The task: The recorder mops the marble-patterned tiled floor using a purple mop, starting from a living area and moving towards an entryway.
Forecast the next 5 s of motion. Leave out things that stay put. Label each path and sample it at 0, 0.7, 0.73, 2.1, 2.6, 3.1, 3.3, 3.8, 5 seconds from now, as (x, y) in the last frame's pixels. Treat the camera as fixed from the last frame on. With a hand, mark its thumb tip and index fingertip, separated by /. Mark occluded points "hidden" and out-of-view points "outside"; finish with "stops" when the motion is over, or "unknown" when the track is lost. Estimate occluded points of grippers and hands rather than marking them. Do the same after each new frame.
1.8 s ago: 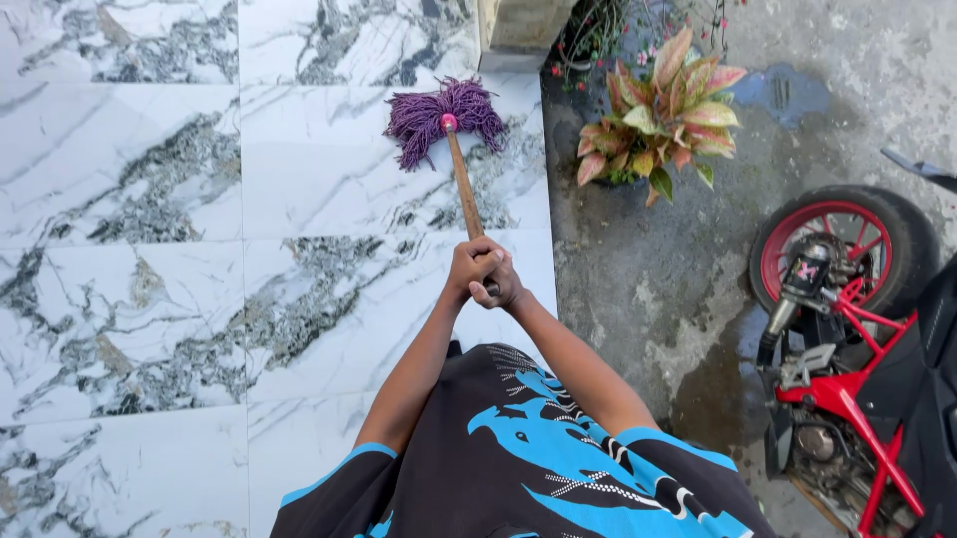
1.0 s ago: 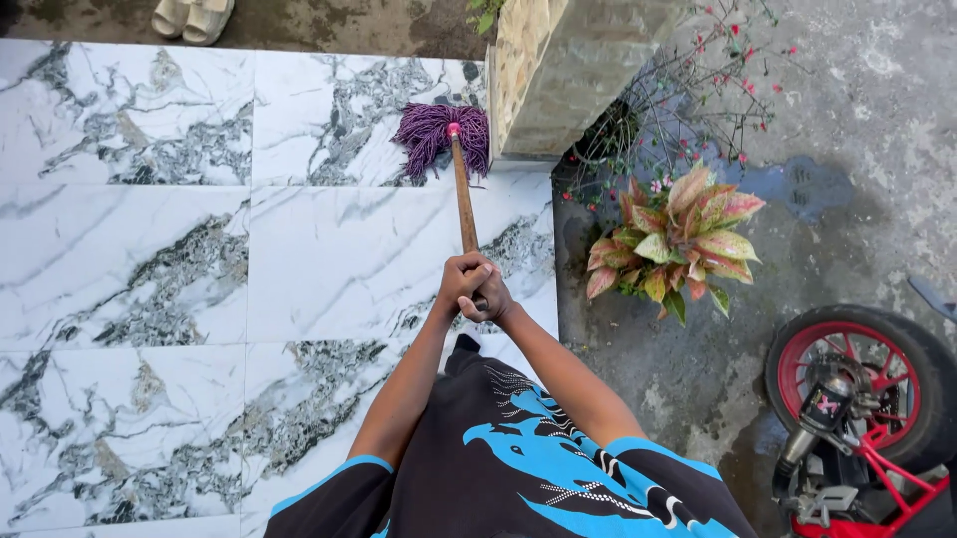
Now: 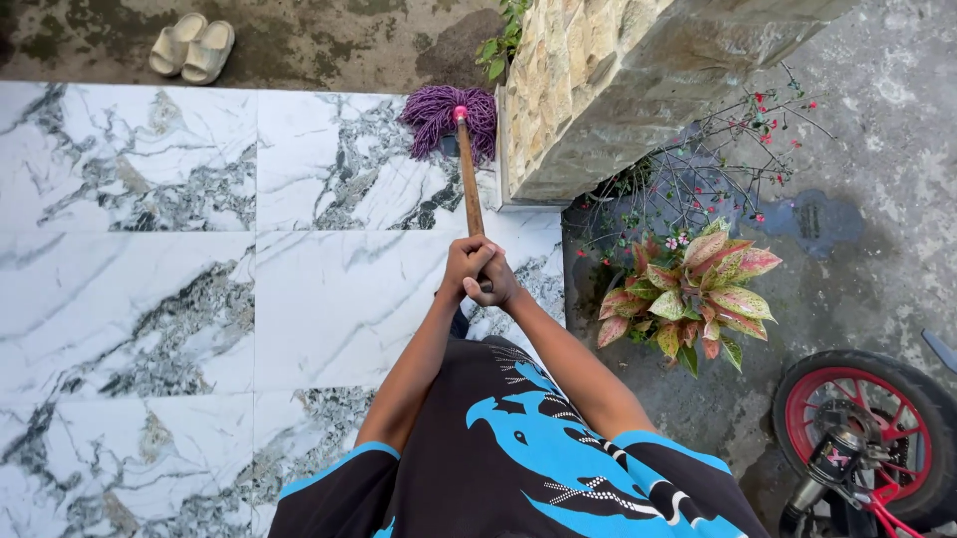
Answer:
purple string mop with wooden handle: (461, 115) (452, 303) (450, 309) outside outside outside (265, 537) (308, 451) (39, 401)
left hand: (491, 247)/(499, 253) (486, 392)/(495, 397) (484, 397)/(493, 403) outside outside outside outside outside outside
right hand: (465, 281)/(472, 272) (458, 444)/(469, 434) (456, 452)/(466, 441) outside outside outside outside (294, 488)/(296, 486) outside

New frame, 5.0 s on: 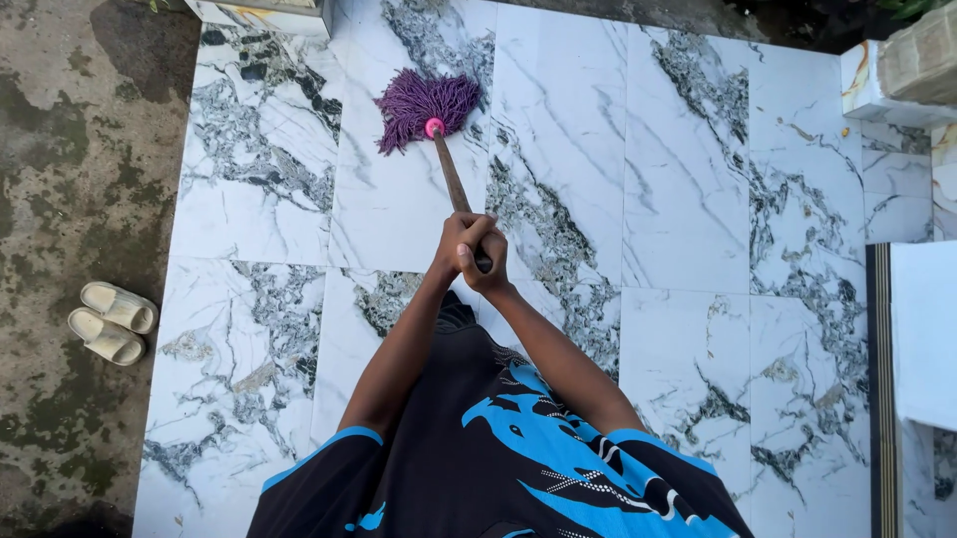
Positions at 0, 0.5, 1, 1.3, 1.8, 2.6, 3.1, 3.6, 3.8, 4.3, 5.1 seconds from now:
purple string mop with wooden handle: (435, 130) (417, 205) (346, 279) (272, 342) (237, 340) (274, 156) (274, 26) outside outside outside (254, 223)
left hand: (492, 224)/(497, 228) (454, 322)/(462, 336) (351, 389)/(366, 405) (287, 447)/(306, 460) (272, 465)/(292, 474) (307, 279)/(329, 292) (314, 157)/(335, 174) (282, 30)/(298, 53) (270, 14)/(289, 37) (272, 113)/(283, 116) (270, 327)/(286, 340)
right hand: (458, 246)/(462, 246) (418, 363)/(428, 349) (314, 447)/(325, 421) (236, 523)/(248, 487) (233, 530)/(245, 490) (283, 329)/(287, 303) (289, 199)/(297, 185) (253, 67)/(269, 63) (230, 37)/(248, 37) (236, 140)/(254, 140) (223, 372)/(247, 357)

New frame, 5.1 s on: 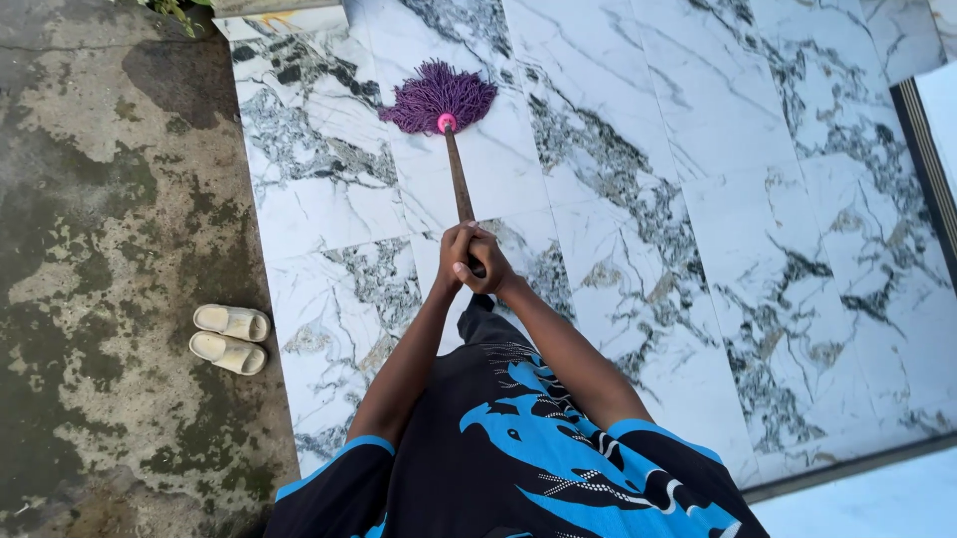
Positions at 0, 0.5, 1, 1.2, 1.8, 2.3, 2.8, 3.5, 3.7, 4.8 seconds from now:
purple string mop with wooden handle: (447, 124) (448, 233) (450, 244) (455, 227) (472, 135) (455, 41) outside outside outside outside
left hand: (473, 224)/(482, 238) (461, 329)/(472, 340) (484, 356)/(489, 350) (491, 341)/(496, 337) (521, 252)/(530, 253) (510, 166)/(518, 168) (478, 62)/(484, 69) outside outside (560, 56)/(567, 65)
right hand: (454, 265)/(458, 258) (437, 383)/(448, 366) (445, 388)/(456, 377) (457, 374)/(467, 359) (501, 283)/(508, 274) (490, 198)/(498, 192) (457, 85)/(463, 86) outside outside (551, 77)/(553, 82)

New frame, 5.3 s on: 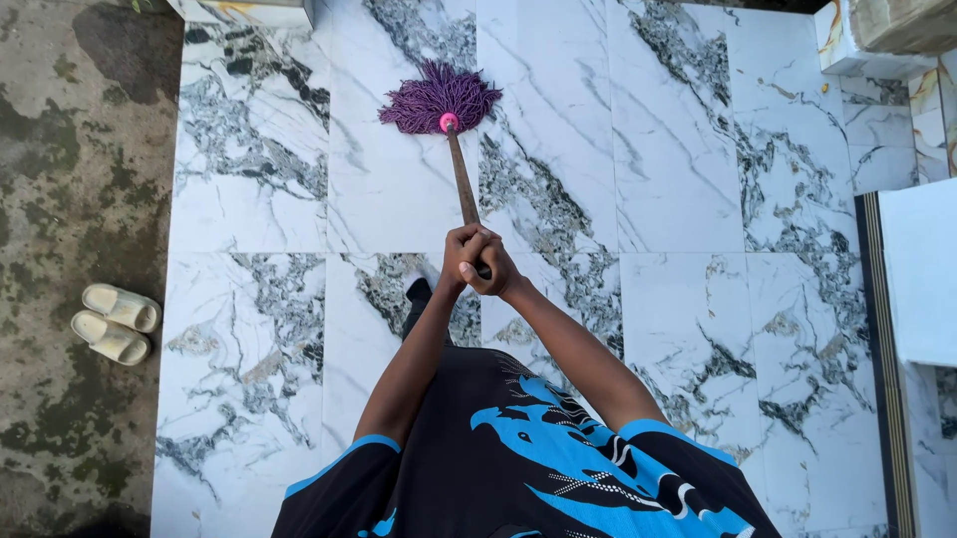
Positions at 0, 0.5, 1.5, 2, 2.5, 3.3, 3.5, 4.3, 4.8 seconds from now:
purple string mop with wooden handle: (450, 124) (500, 212) (493, 132) (474, 5) outside outside outside (583, 75) (633, 171)
left hand: (485, 231)/(495, 240) (526, 310)/(535, 315) (518, 258)/(506, 274) (499, 125)/(491, 140) (508, 30)/(498, 47) outside (551, 16)/(547, 37) (619, 175)/(622, 187) (661, 278)/(662, 288)
right hand: (460, 265)/(472, 264) (499, 346)/(514, 344) (494, 283)/(495, 281) (474, 143)/(478, 146) (484, 41)/(488, 55) outside/(523, 5) (531, 35)/(533, 55) (593, 195)/(589, 200) (636, 300)/(636, 306)

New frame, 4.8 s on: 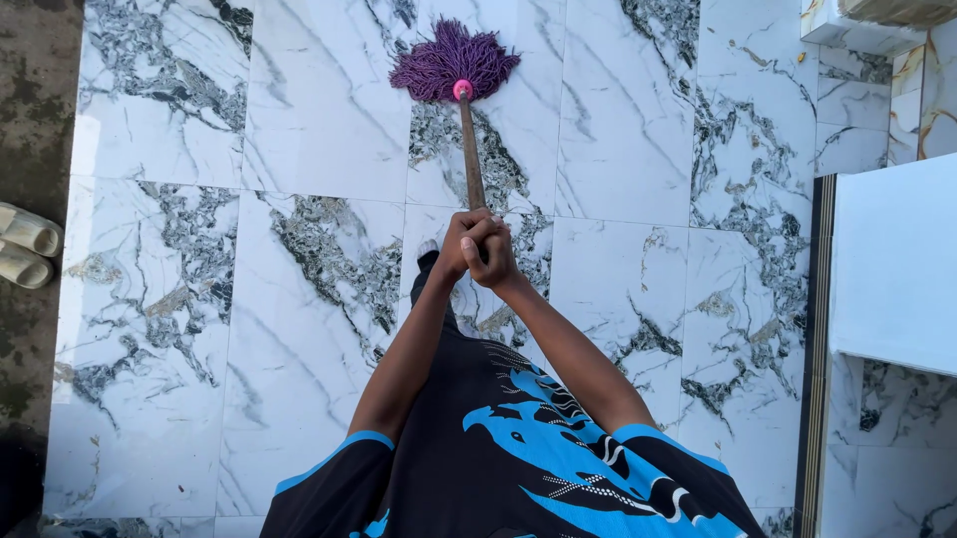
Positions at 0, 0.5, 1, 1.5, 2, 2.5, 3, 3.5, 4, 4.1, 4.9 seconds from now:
purple string mop with wooden handle: (464, 93) (470, 63) outside outside outside outside outside (532, 28) (581, 127) (582, 128) (572, 4)
left hand: (495, 219)/(501, 232) (498, 195)/(502, 201) (484, 50)/(489, 66) outside outside outside (501, 47)/(497, 65) (547, 153)/(547, 167) (579, 234)/(580, 248) (576, 234)/(577, 247) (576, 140)/(579, 153)
right hand: (463, 240)/(472, 250) (477, 215)/(474, 208) (464, 67)/(463, 78) outside outside outside (478, 57)/(482, 74) (530, 171)/(528, 173) (562, 255)/(558, 252) (560, 253)/(558, 251) (558, 162)/(556, 155)

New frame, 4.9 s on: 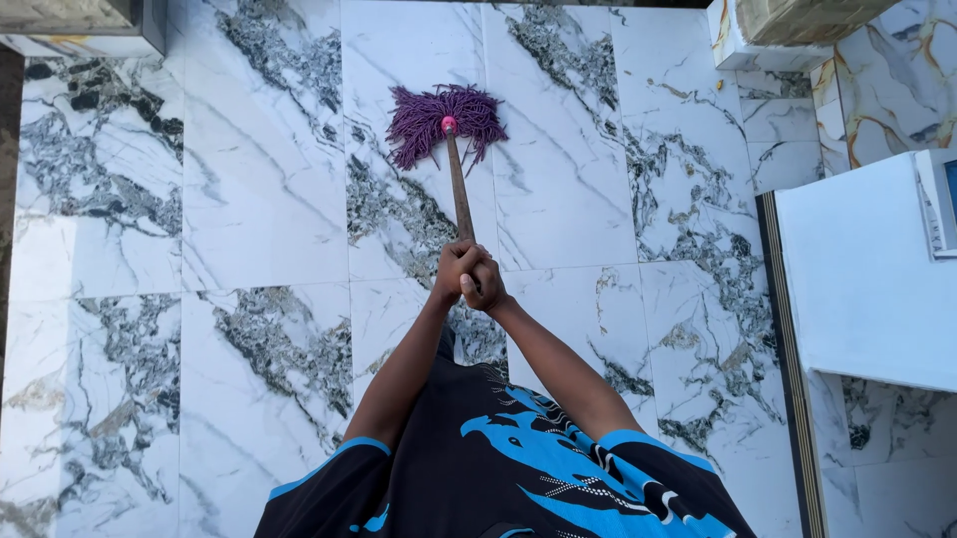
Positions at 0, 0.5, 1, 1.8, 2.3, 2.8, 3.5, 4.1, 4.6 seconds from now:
purple string mop with wooden handle: (449, 127) (436, 7) outside outside (490, 38) (544, 133) (594, 221) (587, 140) (574, 23)
left hand: (479, 247)/(486, 258) (463, 122)/(468, 137) (482, 24)/(486, 38) (504, 61)/(510, 75) (512, 158)/(519, 171) (571, 238)/(575, 249) (648, 336)/(642, 334) (615, 247)/(619, 251) (597, 132)/(601, 139)
right hand: (462, 275)/(463, 265) (446, 149)/(447, 148) (467, 40)/(464, 42) (491, 75)/(490, 84) (498, 179)/(497, 181) (556, 262)/(552, 260) (618, 353)/(607, 340) (606, 267)/(601, 268) (589, 139)/(579, 146)

